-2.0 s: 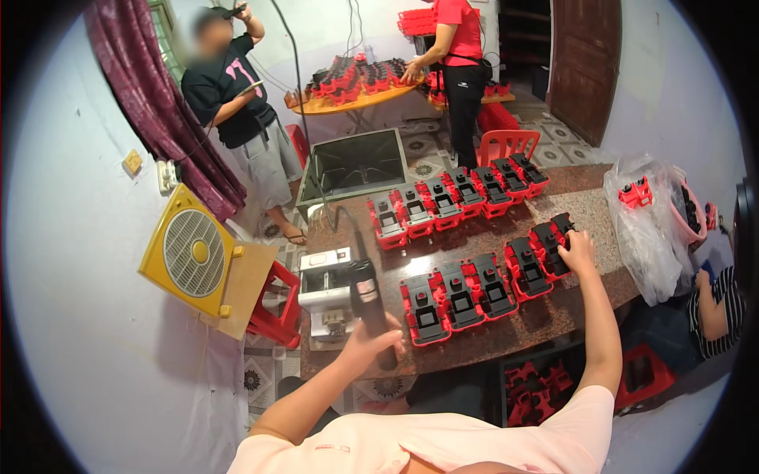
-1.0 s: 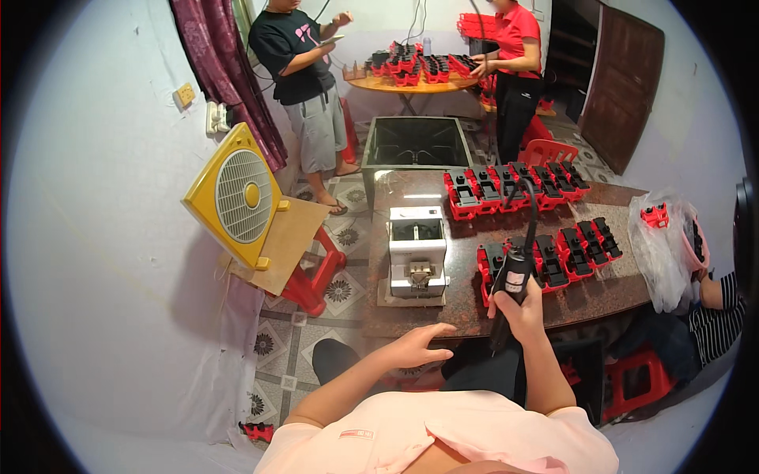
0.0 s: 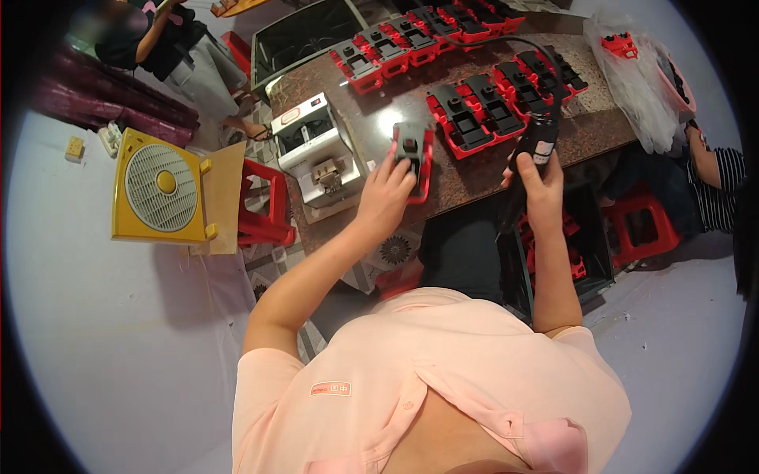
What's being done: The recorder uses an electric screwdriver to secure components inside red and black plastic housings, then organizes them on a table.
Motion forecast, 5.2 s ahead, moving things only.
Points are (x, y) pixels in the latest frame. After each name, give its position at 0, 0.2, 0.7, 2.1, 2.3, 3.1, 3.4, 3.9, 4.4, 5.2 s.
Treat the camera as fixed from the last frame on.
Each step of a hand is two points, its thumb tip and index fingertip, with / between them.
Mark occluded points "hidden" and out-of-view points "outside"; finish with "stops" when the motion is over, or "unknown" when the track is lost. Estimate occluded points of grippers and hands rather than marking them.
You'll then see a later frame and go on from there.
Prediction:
black electric screwdriver: (530, 160) (512, 150) (416, 155) (290, 127) (279, 138) (258, 154) (286, 119) (299, 128) (282, 177) (299, 120)
red and black plastic housing: (410, 160) (383, 216) (349, 207) (359, 209) (360, 207) (366, 204) (366, 201) (365, 202) (358, 205) (343, 217)
left hand: (402, 190)/(407, 177) (349, 242)/(359, 233) (370, 228)/(373, 200) (382, 215)/(378, 190) (383, 212)/(381, 190) (391, 205)/(389, 182) (385, 207)/(386, 182) (385, 208)/(386, 181) (391, 194)/(378, 175) (367, 225)/(363, 195)
right hand: (515, 150)/(520, 147) (487, 146)/(494, 135) (383, 165)/(395, 137) (256, 138)/(275, 117) (251, 152)/(265, 131) (241, 190)/(248, 155) (259, 114)/(274, 109) (268, 119)/(282, 108) (264, 202)/(263, 172) (268, 138)/(281, 110)

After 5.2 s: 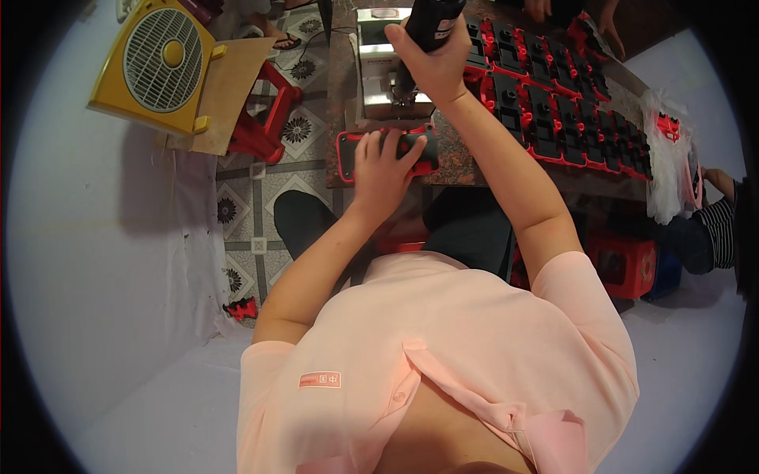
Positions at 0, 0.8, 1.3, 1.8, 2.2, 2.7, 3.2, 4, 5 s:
black electric screwdriver: (427, 33) (460, 58) (433, 49) (441, 43) (427, 38) (487, 84) (478, 91) (670, 239) (421, 32)
red and black plastic housing: (504, 107) (504, 107) (504, 107) (504, 107) (504, 107) (504, 107) (504, 107) (532, 123) (407, 149)
right hand: (380, 32)/(408, 13) (411, 58)/(438, 34) (389, 53)/(409, 32) (416, 18)/(431, 20) (393, 22)/(416, 17) (450, 59)/(469, 56) (422, 104)/(449, 72) (696, 237)/(703, 217) (369, 41)/(404, 22)

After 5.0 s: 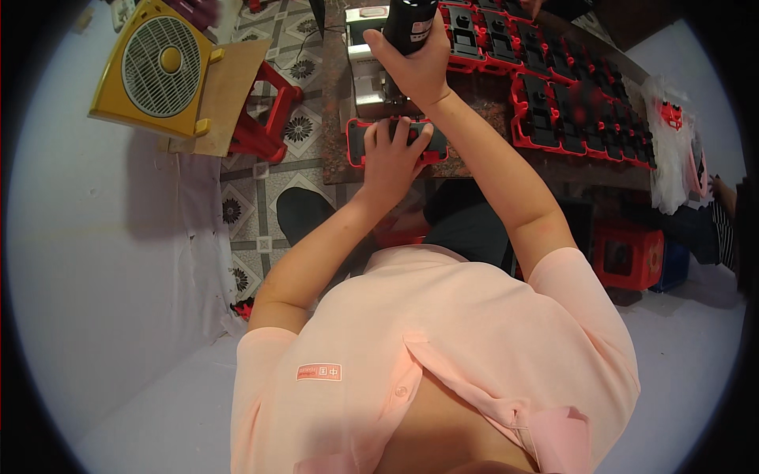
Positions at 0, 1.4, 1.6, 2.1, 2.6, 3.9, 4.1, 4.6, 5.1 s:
black electric screwdriver: (409, 26) (369, 26) (407, 26) (393, 52) (353, 78) (420, 38) (416, 42) (430, 48) (426, 52)
red and black plastic housing: (396, 142) (389, 140) (393, 140) (389, 154) (390, 150) (360, 141) (362, 139) (354, 148) (355, 147)
left hand: (419, 160)/(429, 129) (424, 154)/(433, 126) (422, 157)/(433, 125) (421, 163)/(432, 137) (437, 148)/(431, 120) (389, 154)/(396, 117) (388, 152)/(397, 114) (379, 162)/(391, 128) (380, 161)/(392, 128)
right hand: (358, 37)/(392, 17) (317, 62)/(341, 35) (359, 30)/(386, 11) (359, 35)/(381, 33) (304, 122)/(323, 77) (383, 20)/(409, 17) (378, 26)/(403, 19) (399, 16)/(417, 23) (387, 40)/(409, 36)

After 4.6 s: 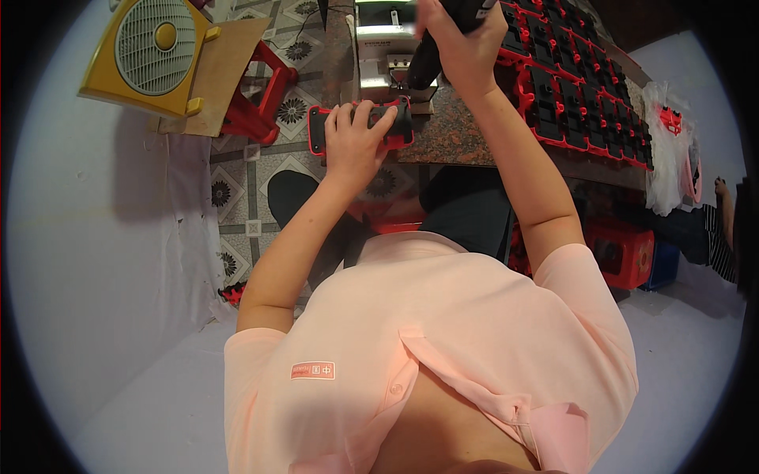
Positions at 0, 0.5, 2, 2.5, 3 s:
black electric screwdriver: (448, 30) (446, 32) (451, 59) (394, 54) (682, 199)
red and black plastic housing: (361, 127) (362, 126) (353, 128) (339, 131) (548, 209)
left hand: (379, 144)/(395, 109) (380, 143)/(396, 109) (376, 142)/(387, 105) (370, 143)/(370, 116) (542, 212)/(571, 191)
right hand: outside/(437, 4) (405, 16)/(428, 15) (395, 53)/(419, 32) (350, 90)/(388, 40) (705, 193)/(699, 176)

